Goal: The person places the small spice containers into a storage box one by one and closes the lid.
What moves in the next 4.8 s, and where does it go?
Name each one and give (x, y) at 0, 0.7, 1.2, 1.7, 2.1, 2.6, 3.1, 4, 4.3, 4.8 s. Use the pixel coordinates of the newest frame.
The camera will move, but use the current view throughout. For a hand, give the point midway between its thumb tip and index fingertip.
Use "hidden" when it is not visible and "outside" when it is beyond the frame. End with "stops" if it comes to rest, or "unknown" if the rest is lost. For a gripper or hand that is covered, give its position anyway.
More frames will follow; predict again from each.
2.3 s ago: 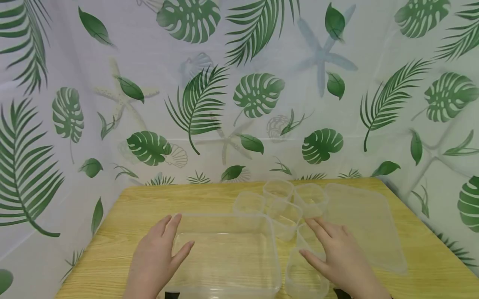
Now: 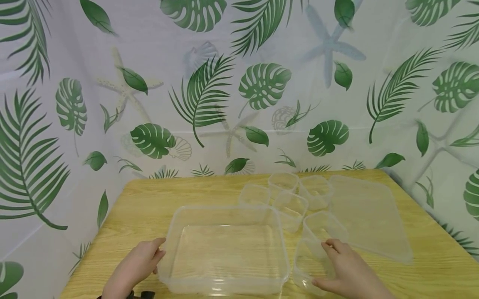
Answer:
small clear plastic container: (314, 264) (316, 267) (326, 262) (313, 240) (286, 221) (243, 209) (220, 218) (213, 231) stops
right hand: (316, 252) (322, 254) (330, 251) (319, 232) (295, 214) (257, 202) (233, 207) (225, 220) (227, 220) (234, 222)

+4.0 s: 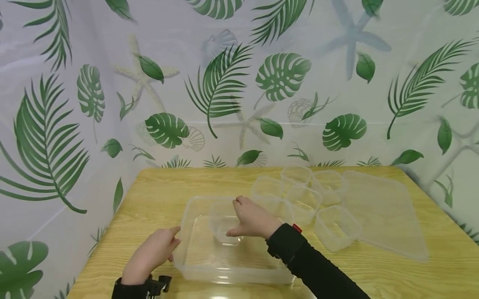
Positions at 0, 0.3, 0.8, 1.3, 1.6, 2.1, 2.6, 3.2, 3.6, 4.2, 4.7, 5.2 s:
small clear plastic container: (228, 222) (227, 223) (228, 224) (222, 220) (215, 220) (207, 219) stops
right hand: (238, 211) (240, 212) (247, 214) (242, 218) (235, 215) (226, 210) (224, 210) (224, 210) (225, 206) (254, 199) (293, 199) (323, 211)

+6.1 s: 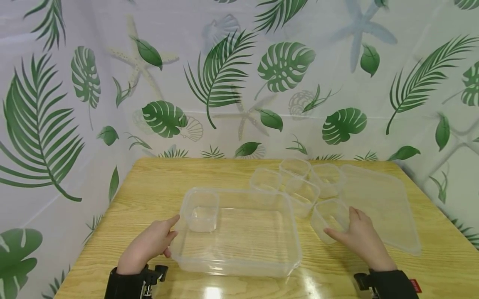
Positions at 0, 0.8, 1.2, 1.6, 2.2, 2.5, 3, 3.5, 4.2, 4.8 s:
small clear plastic container: (332, 220) (332, 220) (333, 221) (334, 223) (342, 220) (341, 214) (327, 208) (290, 213) (273, 227) (267, 232)
right hand: (337, 212) (339, 214) (340, 214) (340, 215) (350, 212) (348, 208) (331, 203) (298, 206) (283, 219) (277, 223)

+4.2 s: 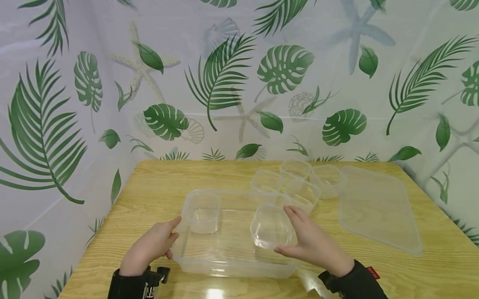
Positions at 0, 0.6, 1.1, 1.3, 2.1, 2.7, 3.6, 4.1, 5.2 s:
small clear plastic container: (272, 226) (267, 232) (265, 234) (265, 234) (263, 235) (255, 225) (240, 215) (235, 213) (235, 213)
right hand: (283, 220) (277, 224) (276, 227) (276, 227) (276, 226) (272, 223) (256, 213) (250, 208) (250, 207)

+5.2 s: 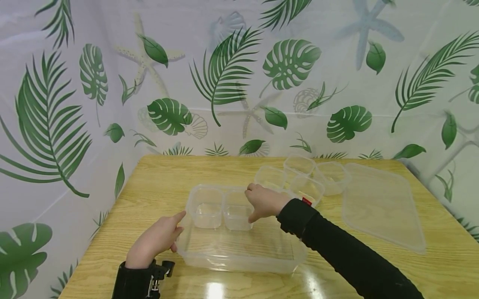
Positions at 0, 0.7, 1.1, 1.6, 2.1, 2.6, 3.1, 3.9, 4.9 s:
small clear plastic container: (306, 188) (306, 188) (306, 188) (306, 188) (306, 188) (307, 195) (306, 194) (310, 199) (318, 206)
right hand: (254, 203) (254, 202) (261, 192) (293, 180) (309, 185) (311, 188) (310, 187) (314, 191) (318, 198)

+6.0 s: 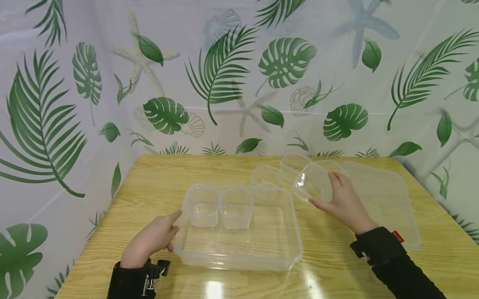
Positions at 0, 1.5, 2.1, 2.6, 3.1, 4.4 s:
small clear plastic container: (313, 184) (277, 211) (274, 221) (272, 223) stops
right hand: (321, 183) (287, 209) (284, 216) stops

